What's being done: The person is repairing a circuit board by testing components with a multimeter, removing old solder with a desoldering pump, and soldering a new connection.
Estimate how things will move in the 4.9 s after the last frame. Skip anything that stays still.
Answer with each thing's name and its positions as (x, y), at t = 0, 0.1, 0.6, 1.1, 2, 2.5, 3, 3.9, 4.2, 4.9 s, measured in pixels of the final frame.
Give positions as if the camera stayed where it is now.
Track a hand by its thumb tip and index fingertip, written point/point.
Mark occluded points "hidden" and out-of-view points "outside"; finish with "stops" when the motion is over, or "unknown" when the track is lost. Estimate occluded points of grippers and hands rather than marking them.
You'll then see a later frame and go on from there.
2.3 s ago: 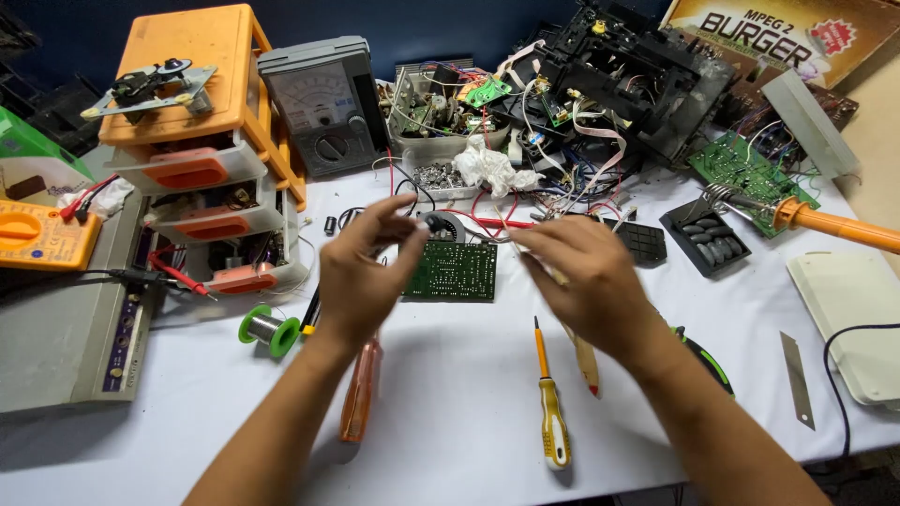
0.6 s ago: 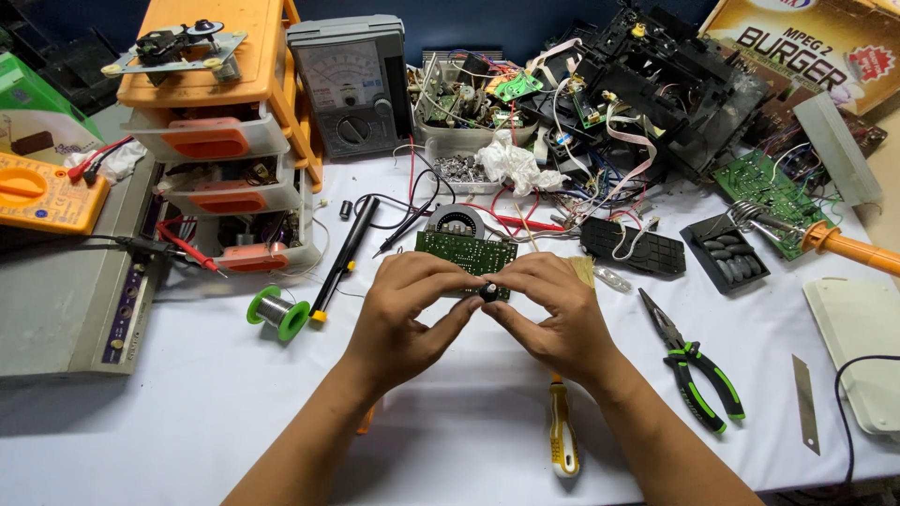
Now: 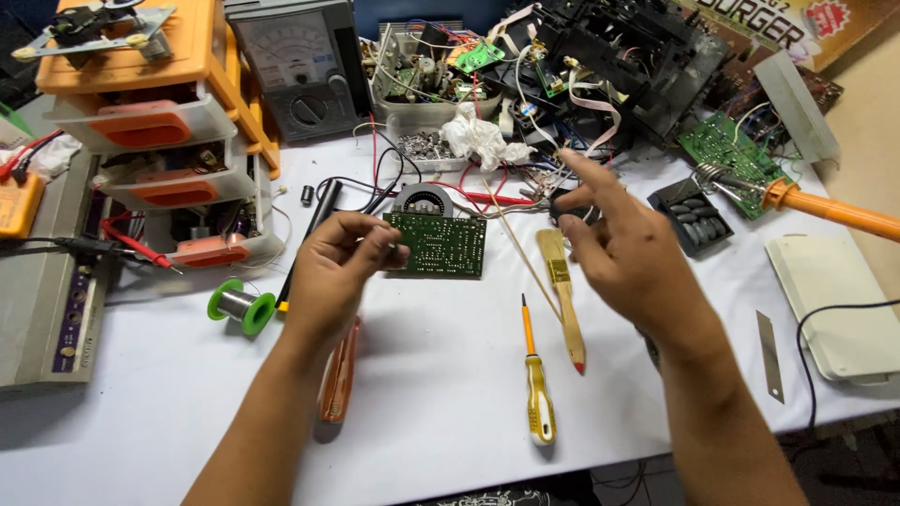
black pump nozzle cap with white tip: (385, 242) (378, 237) (379, 227) (364, 217) (402, 230) (430, 246) stops
red multimeter probe: (498, 200) (498, 200) (498, 200) (488, 202) (513, 169) (492, 212) (481, 221) (468, 240) (472, 244) (478, 235)
left hand: (386, 231)/(385, 228) (371, 221)/(376, 221) (377, 226)/(382, 212) (356, 214)/(365, 204) (396, 240)/(401, 223) (427, 256)/(429, 238) (431, 257)/(435, 241) (426, 253)/(431, 231) (420, 252)/(433, 243) (430, 263)/(428, 236)
right hand: (573, 225)/(563, 156) (577, 233)/(574, 205) (521, 319)/(534, 312) (517, 212)/(519, 212) (514, 174)/(510, 160) (493, 222)/(500, 207) (488, 231)/(493, 218) (485, 248)/(492, 238) (487, 254)/(496, 245) (494, 246)/(503, 232)

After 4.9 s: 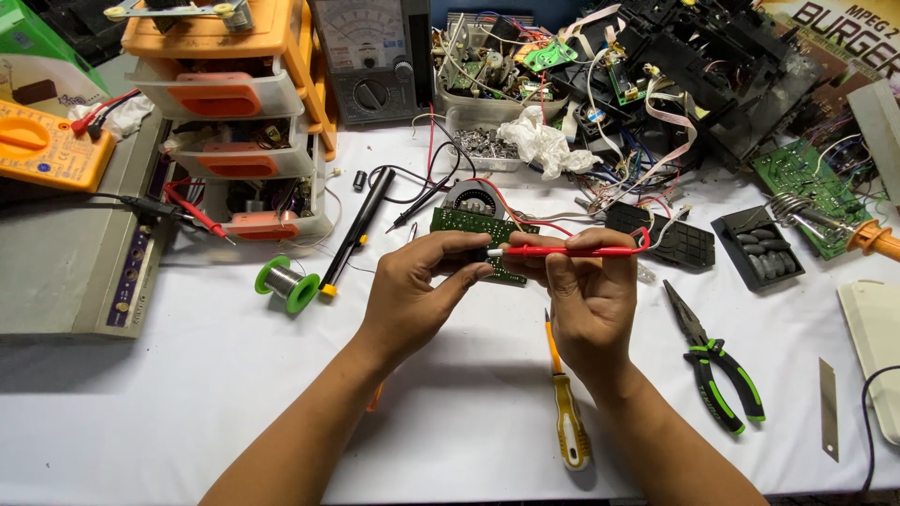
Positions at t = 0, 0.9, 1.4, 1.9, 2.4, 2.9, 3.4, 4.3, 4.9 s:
red multimeter probe: (568, 252) (573, 254) (578, 251) (577, 255) (576, 262) (582, 265) (593, 262) (607, 233) (573, 267)
left hand: (484, 267)/(486, 239) (477, 260)/(486, 243) (490, 272)/(487, 243) (471, 250)/(482, 236) (467, 251)/(490, 284) (487, 277)/(491, 247) (463, 250)/(486, 236) (461, 250)/(484, 235) (475, 257)/(489, 239)
right hand: (558, 258)/(568, 245) (568, 258)/(581, 243) (579, 258)/(588, 244) (570, 263)/(580, 245) (572, 266)/(579, 254) (576, 271)/(582, 254) (593, 269)/(598, 250) (581, 250)/(585, 220) (550, 271)/(562, 255)

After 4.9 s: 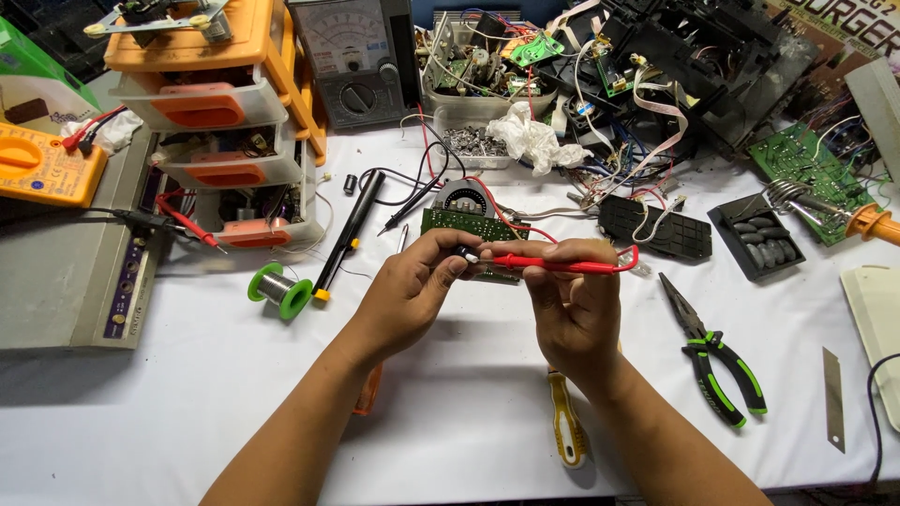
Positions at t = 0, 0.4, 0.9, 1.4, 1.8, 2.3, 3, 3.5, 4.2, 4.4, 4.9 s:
black pump nozzle cap with white tip: (465, 254) (465, 256) (466, 259) (456, 250) (456, 255) (478, 411) (464, 273) (474, 278) (469, 282) stops
red multimeter probe: (554, 264) (545, 274) (522, 287) (566, 271) (627, 200) (586, 135) (575, 163) stops
left hand: (462, 257)/(476, 239) (463, 257)/(479, 242) (463, 259)/(479, 245) (450, 248)/(470, 230) (452, 268)/(460, 235) (467, 444)/(501, 367) (469, 288)/(467, 256) (468, 283)/(473, 267) (461, 294)/(473, 268) (448, 266)/(453, 257) (380, 213)/(386, 226)
right hand: (533, 269)/(545, 252) (524, 280)/(537, 266) (494, 288)/(503, 281) (546, 275)/(556, 262) (606, 206)/(622, 156) (585, 137)/(585, 125) (489, 272)/(479, 263) (483, 284)/(484, 288) (486, 287)/(487, 287) (491, 282)/(490, 282) (494, 286)/(489, 282)

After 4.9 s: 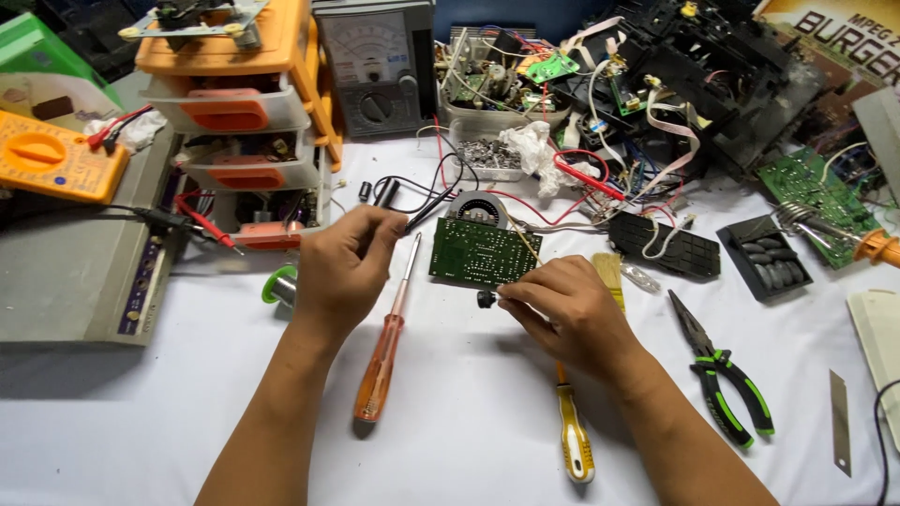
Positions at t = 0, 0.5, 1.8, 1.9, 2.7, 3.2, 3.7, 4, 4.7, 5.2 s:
black pump nozzle cap with white tip: (487, 298) (481, 321) (548, 271) (546, 272) (530, 282) (528, 284) (525, 285) (522, 288) (529, 300) (525, 301)
black desoldering pump with yellow plunger: (377, 208) (377, 208) (443, 271) (445, 272) (446, 278) (443, 280) (438, 281) stops
left hand: (399, 222)/(404, 235) (324, 208)/(334, 139) (474, 282)/(474, 259) (478, 285)/(478, 261) (489, 292)/(484, 270) (489, 293)/(485, 270) (487, 293)/(483, 270) (472, 293)/(480, 271) (477, 278)/(492, 285) (483, 278)/(494, 284)
right hand: (508, 298)/(503, 294) (494, 324)/(489, 319) (548, 282)/(546, 253) (548, 286)/(546, 257) (531, 297)/(529, 267) (528, 299)/(527, 269) (528, 301)/(527, 269) (526, 302)/(525, 272) (537, 265)/(526, 320) (528, 292)/(522, 311)

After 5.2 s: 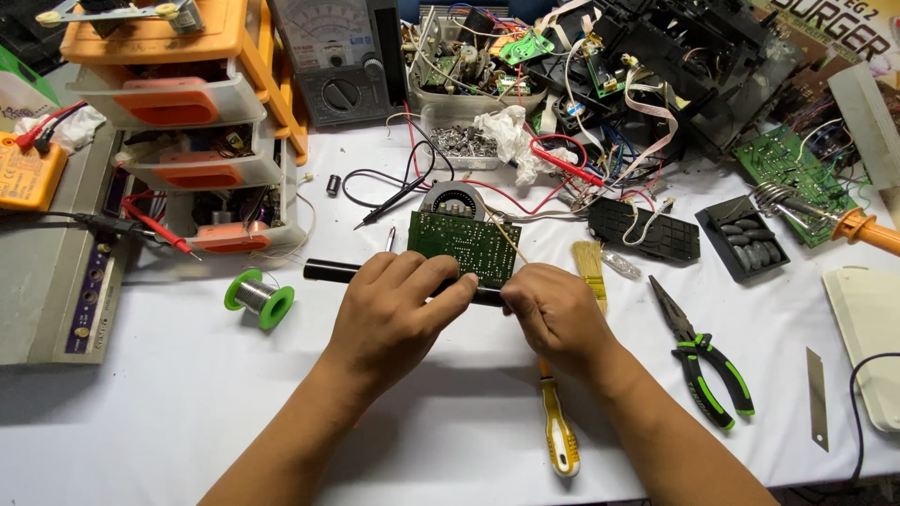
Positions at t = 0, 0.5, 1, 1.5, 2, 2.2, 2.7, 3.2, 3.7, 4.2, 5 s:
left hand: (459, 276)/(470, 283) (463, 277)/(472, 284) (449, 274)/(459, 275) (457, 277)/(464, 282) (464, 284)/(468, 267) (468, 298)/(472, 247) (465, 284)/(467, 265) (466, 296)/(471, 267) (472, 302)/(468, 274) (461, 299)/(465, 278) (468, 297)/(473, 279)
right hand: (506, 288)/(501, 307) (509, 276)/(504, 285) (489, 298)/(497, 274) (499, 292)/(498, 294) (501, 288)/(506, 293) (501, 286)/(506, 291) (499, 289)/(502, 288) (493, 301)/(498, 284) (491, 308)/(497, 288) (490, 306)/(500, 298) (493, 310)/(498, 301)

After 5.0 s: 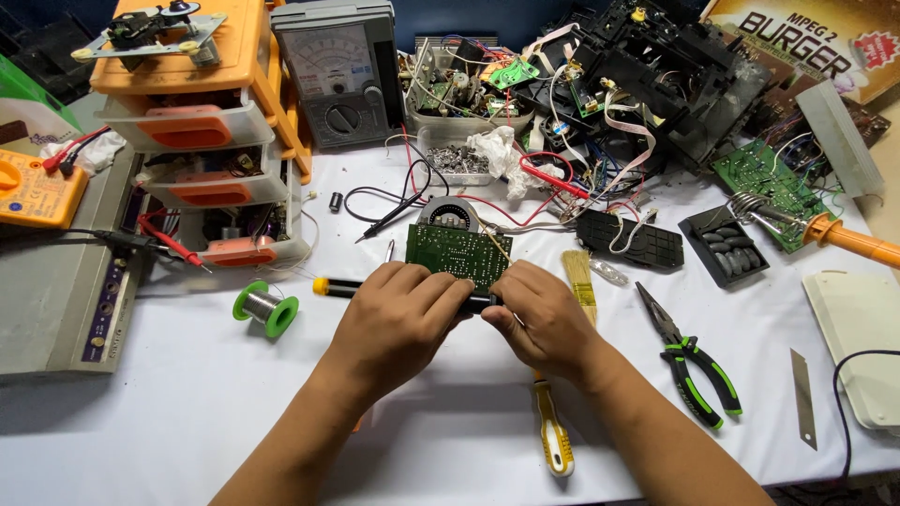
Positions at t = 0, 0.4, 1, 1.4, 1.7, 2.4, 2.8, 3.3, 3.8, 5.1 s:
left hand: (463, 301)/(467, 283) (454, 311)/(456, 286) (459, 310)/(456, 286) (459, 307)/(456, 282) (461, 307)/(458, 285) (460, 313)/(458, 287) (460, 315)/(462, 296) (464, 310)/(466, 284) (454, 314)/(457, 298) (453, 319)/(455, 298)

